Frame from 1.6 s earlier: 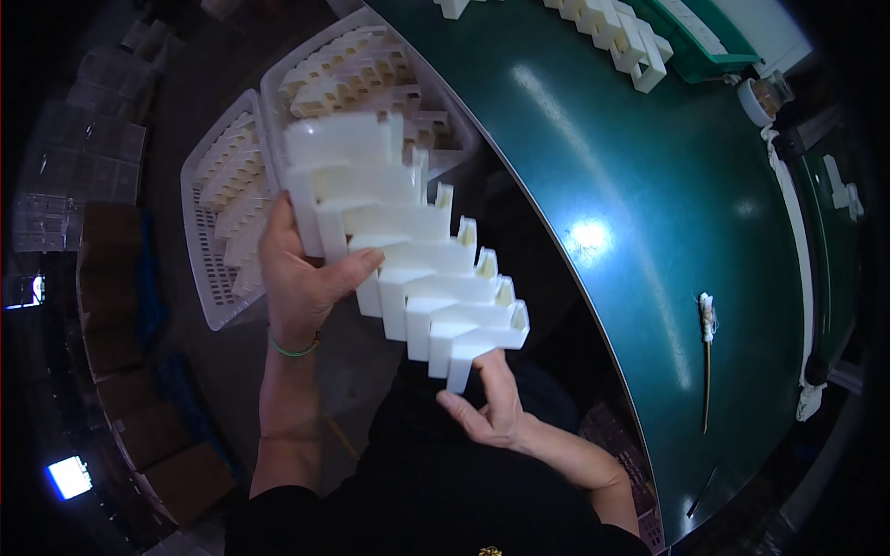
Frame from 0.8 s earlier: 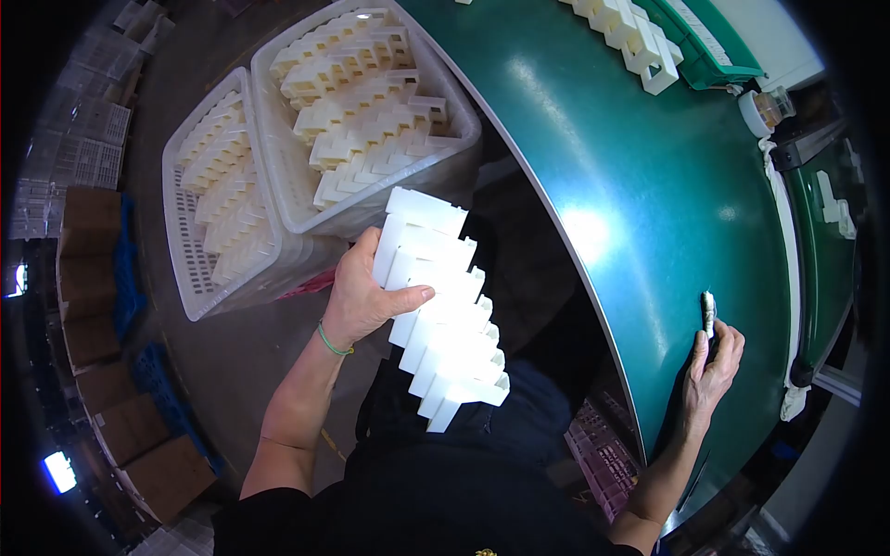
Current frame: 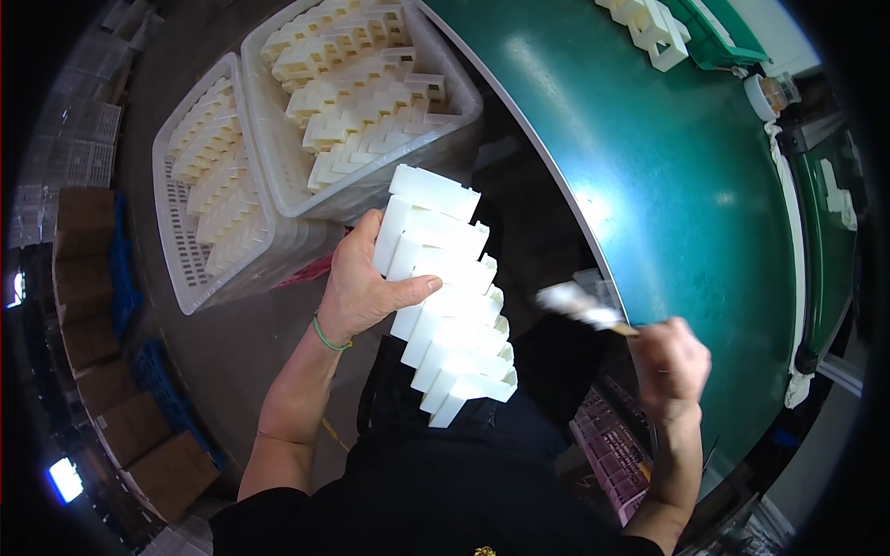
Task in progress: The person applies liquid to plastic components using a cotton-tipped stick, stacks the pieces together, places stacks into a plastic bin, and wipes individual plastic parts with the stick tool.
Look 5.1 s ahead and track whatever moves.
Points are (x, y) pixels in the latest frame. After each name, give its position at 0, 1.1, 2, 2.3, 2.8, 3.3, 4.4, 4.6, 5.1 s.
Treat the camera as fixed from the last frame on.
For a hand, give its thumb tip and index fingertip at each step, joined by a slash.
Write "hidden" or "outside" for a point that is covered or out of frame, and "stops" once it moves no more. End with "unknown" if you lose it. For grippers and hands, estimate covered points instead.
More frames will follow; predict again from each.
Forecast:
stack of white plastic parts: (445, 295) (454, 293) (452, 296) (438, 299) (407, 297) (254, 252) (222, 179) (215, 169) (219, 168)
cotton-tipped wooden stick: (619, 327) (527, 354) (548, 348) (663, 323) (714, 320) stops
left hand: (436, 280)/(411, 227) (429, 292)/(401, 244) (431, 290)/(410, 243) (412, 279)/(397, 232) (353, 277)/(343, 243) (203, 284)/(198, 276) (190, 209)/(191, 214) (190, 206)/(193, 215) (181, 182)/(173, 189)
right hand: (639, 341)/(646, 334) (538, 356)/(548, 357) (551, 354)/(569, 361) (672, 332)/(675, 340) (459, 416)/(463, 384) (276, 276)/(269, 221) (232, 174)/(234, 146) (216, 161)/(205, 126) (614, 9)/outside

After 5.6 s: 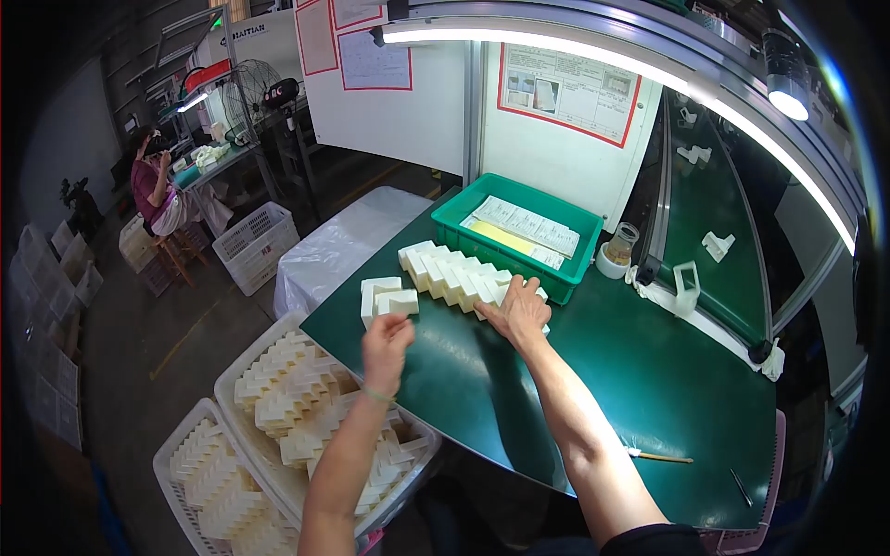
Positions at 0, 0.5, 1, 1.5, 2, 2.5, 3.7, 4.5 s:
cotton-tipped wooden stick: (656, 457) (656, 457) (656, 457) (656, 457) (656, 457) (656, 457) (649, 451) (515, 509)
stack of white plastic parts: (470, 282) (478, 285) (502, 305) (512, 366) (428, 470) (460, 546) (457, 499) (472, 555)
left hand: (406, 325)/(403, 318) (454, 288)/(430, 281) (463, 302)/(454, 291) (475, 370)/(455, 361) (398, 478)/(365, 454) (438, 532)/(420, 513) (461, 539)/(447, 505) outside/(444, 533)
right hand: (480, 309)/(517, 286) (482, 310)/(513, 288) (516, 330)/(543, 309) (534, 410)/(563, 379) outside/(497, 523) outside (658, 460)/(660, 457) (522, 512)/(536, 502)

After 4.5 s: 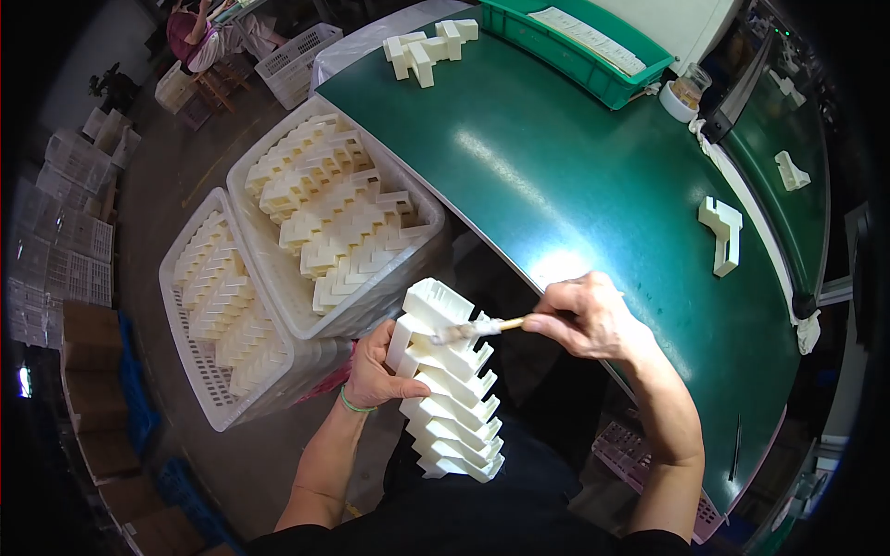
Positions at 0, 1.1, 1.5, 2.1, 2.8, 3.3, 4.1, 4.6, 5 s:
cotton-tipped wooden stick: (520, 322) (532, 336) (544, 342) (533, 338) (537, 351) (517, 359) (523, 380) (531, 393) (527, 389)
stack of white plastic parts: (448, 382) (447, 370) (453, 366) (455, 365) (452, 363) (450, 366) (446, 368) (456, 369) (453, 368)
left hand: (430, 391)/(420, 334) (434, 375)/(421, 323) (442, 371)/(429, 322) (445, 365)/(430, 319) (437, 364)/(426, 313) (437, 363)/(422, 318) (431, 361)/(418, 317) (447, 358)/(432, 318) (445, 356)/(429, 318)
right hand: (528, 326)/(549, 319) (539, 340)/(566, 342) (548, 350)/(576, 351) (532, 345)/(560, 357) (537, 356)/(567, 370) (521, 367)/(546, 374) (528, 387)/(547, 393) (532, 397)/(557, 406) (532, 395)/(557, 402)

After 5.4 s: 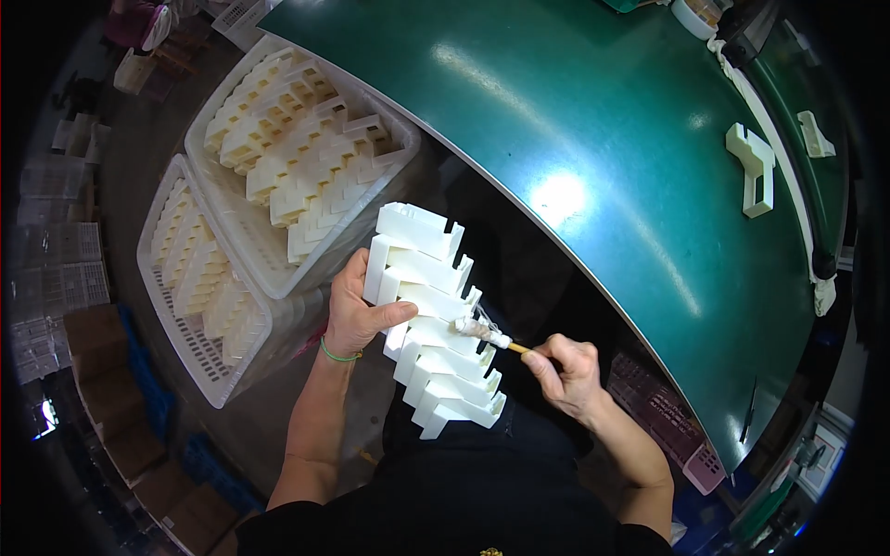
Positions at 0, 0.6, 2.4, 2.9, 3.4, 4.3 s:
cotton-tipped wooden stick: (523, 350) (534, 372) (558, 317) hidden hidden hidden
stack of white plastic parts: (434, 320) (430, 322) (417, 344) (551, 479) hidden (794, 308)
left hand: (414, 305)/(396, 259) (416, 304)/(399, 258) (394, 330)/(342, 277) (375, 375)/(343, 268) unknown
right hand: (528, 357)/(544, 365) (535, 376)/(556, 379) (568, 336)/(573, 339) (595, 316)/(601, 322) (657, 239)/(656, 246) (784, 216)/(780, 228)

